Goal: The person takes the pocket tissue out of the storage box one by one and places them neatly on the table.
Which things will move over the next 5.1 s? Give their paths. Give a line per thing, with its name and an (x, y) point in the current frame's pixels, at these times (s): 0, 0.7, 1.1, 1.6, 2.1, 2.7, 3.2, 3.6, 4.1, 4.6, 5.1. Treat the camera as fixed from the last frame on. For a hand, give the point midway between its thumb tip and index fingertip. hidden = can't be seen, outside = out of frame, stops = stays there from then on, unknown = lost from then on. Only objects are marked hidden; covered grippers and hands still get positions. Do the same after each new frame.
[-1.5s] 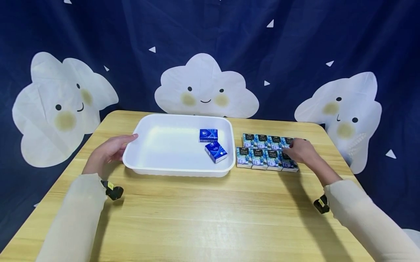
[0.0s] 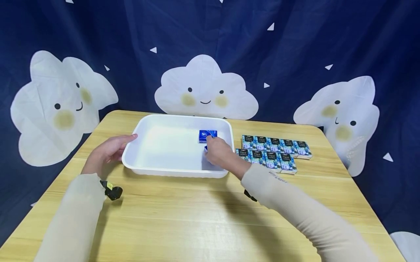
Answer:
dark blue pocket tissue pack: (213, 152) (212, 152) (208, 153) (207, 156) (211, 155) (210, 154) (209, 153) (215, 134) (241, 127) (272, 137) (294, 149)
right hand: (205, 145) (208, 149) (204, 151) (207, 154) (210, 148) (205, 153) (206, 151) (212, 133) (237, 123) (268, 133) (292, 145)

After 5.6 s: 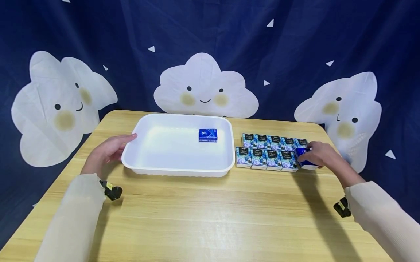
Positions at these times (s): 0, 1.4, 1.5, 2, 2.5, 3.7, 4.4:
right hand: (303, 154) (304, 158) (304, 158) (303, 158) (286, 139) (209, 135) (207, 140)

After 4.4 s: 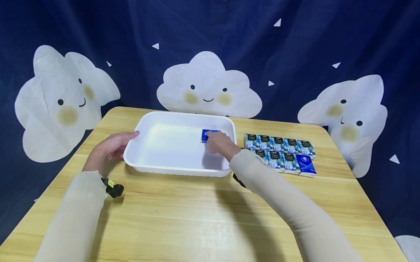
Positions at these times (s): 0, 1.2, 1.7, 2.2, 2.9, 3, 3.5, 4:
dark blue pocket tissue pack: (211, 136) (210, 147) (210, 152) (211, 153) (221, 136) (225, 132) (257, 128) (289, 139)
right hand: (210, 140) (207, 146) (208, 147) (208, 151) (217, 134) (222, 131) (254, 125) (286, 134)

